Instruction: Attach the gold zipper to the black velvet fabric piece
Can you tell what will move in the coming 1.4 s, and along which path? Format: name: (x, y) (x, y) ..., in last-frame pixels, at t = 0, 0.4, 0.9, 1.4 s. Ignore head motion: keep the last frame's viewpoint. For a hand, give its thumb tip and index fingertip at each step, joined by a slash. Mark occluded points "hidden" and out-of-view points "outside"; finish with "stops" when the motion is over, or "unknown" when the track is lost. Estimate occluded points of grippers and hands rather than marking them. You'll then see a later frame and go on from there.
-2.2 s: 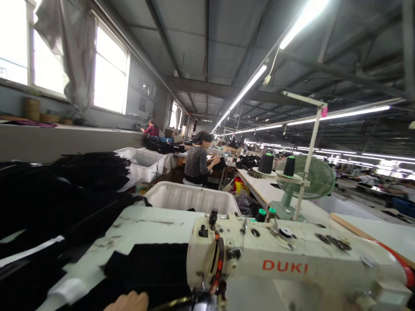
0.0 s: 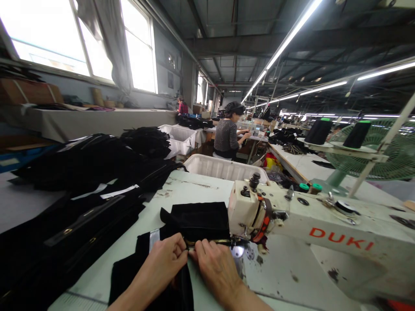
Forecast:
black velvet panel with gold zipper strip: (198, 225) (197, 225) (194, 230) (190, 234)
black pocket panel with white label: (146, 272) (135, 272) (130, 284) (127, 280)
pink thread snips: hidden (190, 253) (180, 259) hidden
left hand: (189, 252)/(185, 257) (170, 257)/(166, 262) (171, 269)/(172, 267) (160, 282)/(165, 285)
right hand: (190, 249)/(196, 255) (189, 250)/(195, 257) (182, 259)/(187, 263) (185, 262)/(191, 270)

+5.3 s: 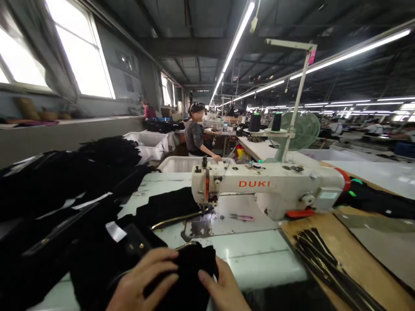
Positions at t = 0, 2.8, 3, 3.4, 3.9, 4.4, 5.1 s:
black velvet two-panel piece with gold zipper: (189, 278) (220, 281) (217, 300) (217, 307) outside outside (201, 310)
right hand: (198, 269)/(194, 257) (235, 297)/(230, 290) (237, 304)/(232, 299) (232, 300)/(227, 296) (222, 301)/(222, 308) (216, 304)/(211, 303) (216, 305)/(213, 293)

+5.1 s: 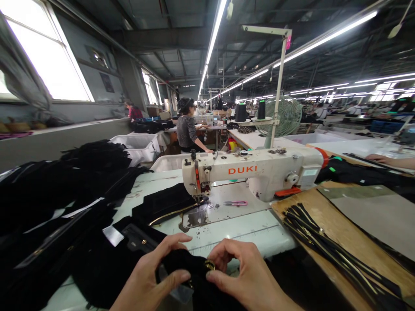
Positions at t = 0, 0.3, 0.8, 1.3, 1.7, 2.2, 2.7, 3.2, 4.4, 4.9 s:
black velvet two-panel piece with gold zipper: (198, 285) (196, 286) (191, 281) (193, 281) (196, 282) (200, 291) (196, 291) (189, 294) (208, 252) (205, 249)
left hand: (183, 264)/(185, 241) (183, 263)/(183, 245) (177, 263)/(172, 259) (181, 256)/(176, 264) (183, 255)/(176, 266) (186, 259)/(190, 251) (184, 255)/(187, 263) (179, 258)/(184, 256) (197, 247)/(199, 227) (200, 240)/(189, 225)
right hand: (211, 278)/(207, 268) (210, 276)/(209, 272) (211, 277)/(210, 275) (212, 279)/(209, 276) (213, 282)/(209, 278) (214, 291)/(210, 285) (210, 286)/(208, 280) (208, 292)/(200, 285) (218, 254)/(217, 235) (220, 258)/(219, 237)

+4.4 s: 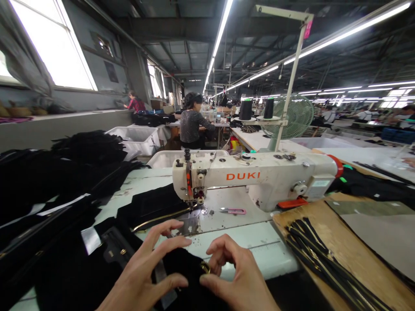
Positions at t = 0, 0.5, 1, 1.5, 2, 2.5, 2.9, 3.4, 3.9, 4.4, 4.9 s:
black velvet two-panel piece with gold zipper: (193, 281) (189, 279) (176, 298) outside outside (179, 259) (180, 266) (183, 265) (183, 262) (184, 262) (186, 259)
left hand: (181, 270)/(185, 246) (184, 264)/(171, 245) (169, 276)/(179, 275) (169, 273)/(172, 285) (141, 267)/(143, 280) outside outside outside outside outside outside
right hand: (206, 285)/(207, 259) (207, 294)/(208, 263) outside/(180, 288) outside/(177, 297) outside outside outside/(195, 303) (188, 303)/(180, 301) (193, 299)/(185, 303) (190, 308)/(188, 304) (189, 296)/(185, 299)

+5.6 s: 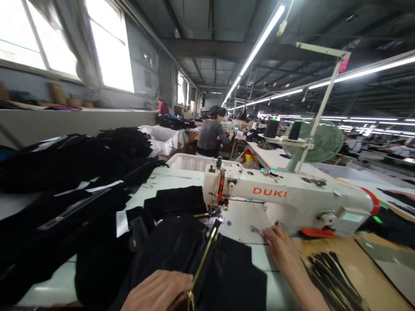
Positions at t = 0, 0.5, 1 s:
pink thread snips: (261, 232) (272, 239) (272, 239)

